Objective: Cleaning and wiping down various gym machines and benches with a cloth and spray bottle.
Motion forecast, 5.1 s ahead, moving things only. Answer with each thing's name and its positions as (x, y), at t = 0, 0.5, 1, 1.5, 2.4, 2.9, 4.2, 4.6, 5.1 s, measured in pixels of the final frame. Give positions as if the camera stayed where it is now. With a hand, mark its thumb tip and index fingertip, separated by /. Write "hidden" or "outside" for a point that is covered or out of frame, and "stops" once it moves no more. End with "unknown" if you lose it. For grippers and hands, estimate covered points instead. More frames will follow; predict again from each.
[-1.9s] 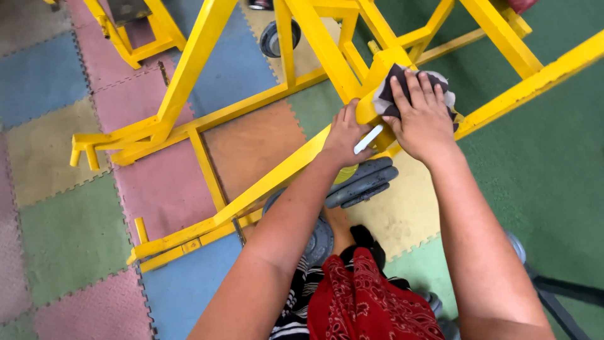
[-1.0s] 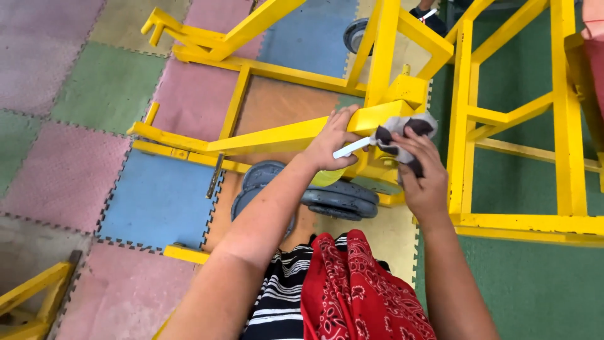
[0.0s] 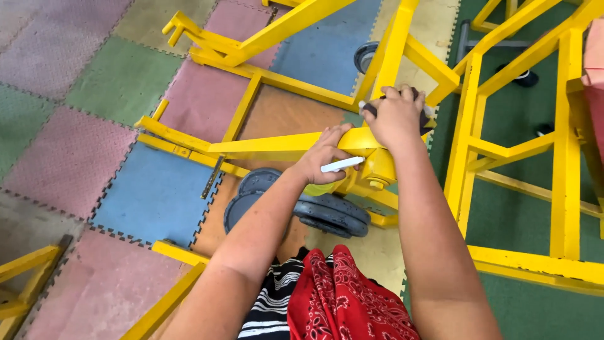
dark cleaning cloth with grey edge: (396, 110) (387, 132) (393, 127) (388, 136) (404, 151) (397, 212) (390, 209) (368, 193) (403, 203)
yellow-green spray bottle with white trigger head: (332, 176) (329, 174) (323, 170) (326, 170) (350, 201) (372, 245) (373, 245) (377, 227) (381, 225)
left hand: (341, 176)/(355, 167) (338, 177)/(354, 166) (334, 175)/(347, 161) (334, 174)/(349, 161) (358, 191)/(358, 169) (384, 241)/(381, 229) (381, 246)/(384, 225) (385, 229)/(385, 208) (387, 227)/(387, 209)
right hand: (364, 113)/(370, 108) (370, 161)/(374, 135) (354, 133)/(400, 109) (372, 157)/(381, 132) (397, 179)/(396, 159) (419, 208)/(397, 199) (414, 200)/(392, 194) (353, 186)/(351, 176) (388, 210)/(391, 196)

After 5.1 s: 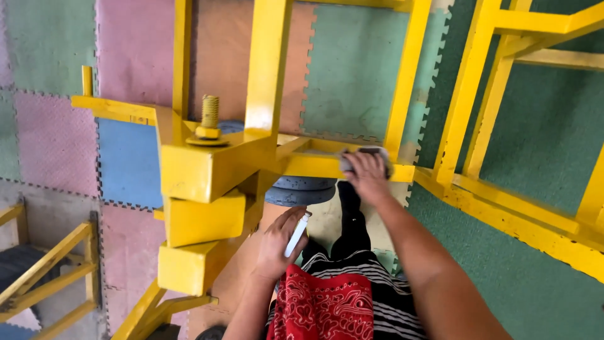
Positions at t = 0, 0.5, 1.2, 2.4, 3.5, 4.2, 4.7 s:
dark cleaning cloth with grey edge: (364, 161) (346, 160) (394, 172) (315, 193) (181, 128) (158, 262) (184, 201)
yellow-green spray bottle with white trigger head: (295, 238) (300, 234) (317, 231) outside (221, 304) (242, 314) (206, 335)
left hand: (305, 237)/(306, 213) (309, 234)/(309, 209) (324, 231)/(328, 207) (218, 335)/(213, 325) (236, 297)/(222, 281) (246, 304)/(231, 286) (201, 322)/(177, 311)
right hand: (345, 175)/(348, 154) (318, 153)/(314, 158) (392, 159)/(393, 163) (338, 206)/(333, 175) (169, 152)/(167, 126) (195, 298)/(158, 277) (156, 249)/(182, 224)

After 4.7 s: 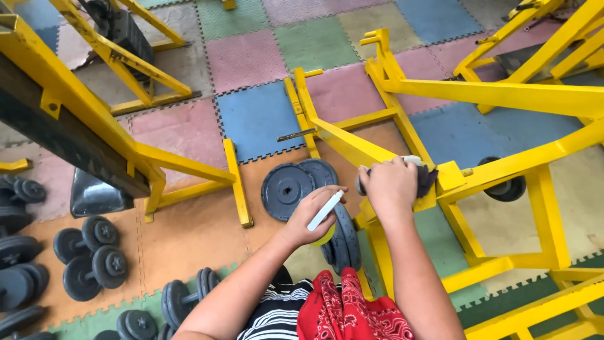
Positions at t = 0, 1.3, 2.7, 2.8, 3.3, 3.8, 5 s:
dark cleaning cloth with grey edge: (408, 176) (254, 149) (226, 36) (228, 23) (245, 7) outside outside
yellow-green spray bottle with white trigger head: (324, 220) (198, 177) (211, 58) (213, 46) (220, 9) outside outside
left hand: (330, 214)/(343, 195) (209, 174)/(216, 161) (218, 59)/(217, 52) (218, 45)/(218, 38) (223, 8)/(228, 3) outside outside
right hand: (360, 169)/(377, 178) (276, 140)/(267, 136) (236, 24)/(225, 31) (237, 9)/(226, 17) outside/(247, 2) outside outside

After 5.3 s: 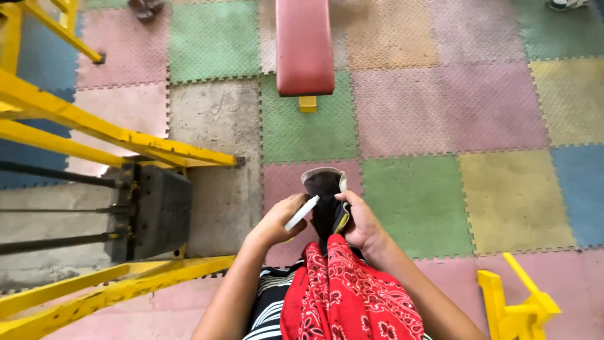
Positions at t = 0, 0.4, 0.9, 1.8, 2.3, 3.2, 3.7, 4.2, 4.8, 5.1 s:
dark cleaning cloth with grey edge: (327, 196) (340, 152) (302, 105) (299, 44) (305, 38) (297, 68) (285, 6) (305, 42) outside outside
yellow-green spray bottle with white trigger head: (297, 218) (311, 167) (276, 114) (250, 41) (258, 19) outside outside outside outside outside
left hand: (304, 225)/(310, 205) (319, 173)/(322, 146) (279, 122)/(285, 108) (255, 46)/(261, 36) (263, 25)/(270, 18) outside outside outside outside outside
right hand: (339, 195)/(322, 200) (354, 149)/(337, 152) (311, 107)/(299, 109) (285, 63)/(297, 44) (287, 43)/(292, 27) (296, 60)/(310, 64) (273, 7)/outside (305, 37)/(317, 44) outside outside

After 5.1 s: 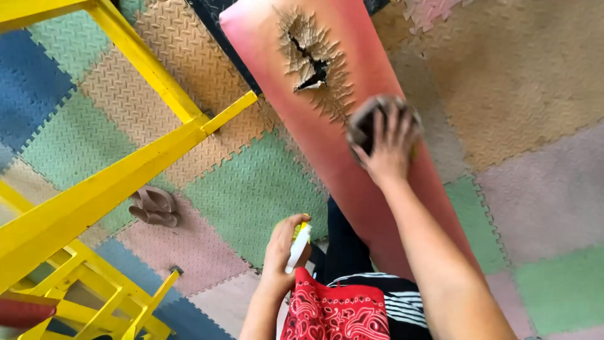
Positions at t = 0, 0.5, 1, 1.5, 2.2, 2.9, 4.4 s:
dark cleaning cloth with grey edge: (384, 130) (394, 106) (370, 147) (387, 165) (230, 87) outside hidden
yellow-green spray bottle with white trigger head: (296, 246) (292, 240) (283, 236) (264, 206) (136, 117) outside hidden
left hand: (308, 247)/(305, 218) (306, 249)/(304, 218) (298, 241)/(295, 212) (275, 215)/(277, 179) (149, 130)/(146, 77) outside unknown
right hand: (354, 149)/(380, 111) (370, 103)/(404, 79) (350, 168)/(358, 136) (379, 150)/(410, 155) (257, 88)/(225, 81) outside unknown

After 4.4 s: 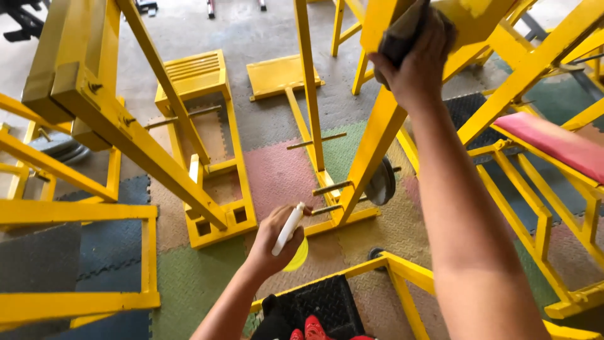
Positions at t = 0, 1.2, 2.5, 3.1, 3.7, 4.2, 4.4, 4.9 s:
dark cleaning cloth with grey edge: (408, 38) (457, 31) (423, 29) (435, 30) (455, 39) outside (415, 23) outside
yellow-green spray bottle with white trigger head: (291, 240) (361, 38) (358, 63) (357, 59) (364, 46) (361, 55) stops
left hand: (299, 230)/(307, 214) (398, 49)/(359, 5) (395, 58)/(364, 26) (393, 55)/(364, 22) (398, 53)/(366, 19) (390, 62)/(362, 25) (380, 63)/(362, 26) (394, 60)/(361, 26)
right hand: (374, 63)/(427, 12) (485, 6)/(466, 23) (410, 21)/(412, 10) (432, 17)/(433, 4) (478, 32)/(468, 29) outside (403, 41)/outside outside

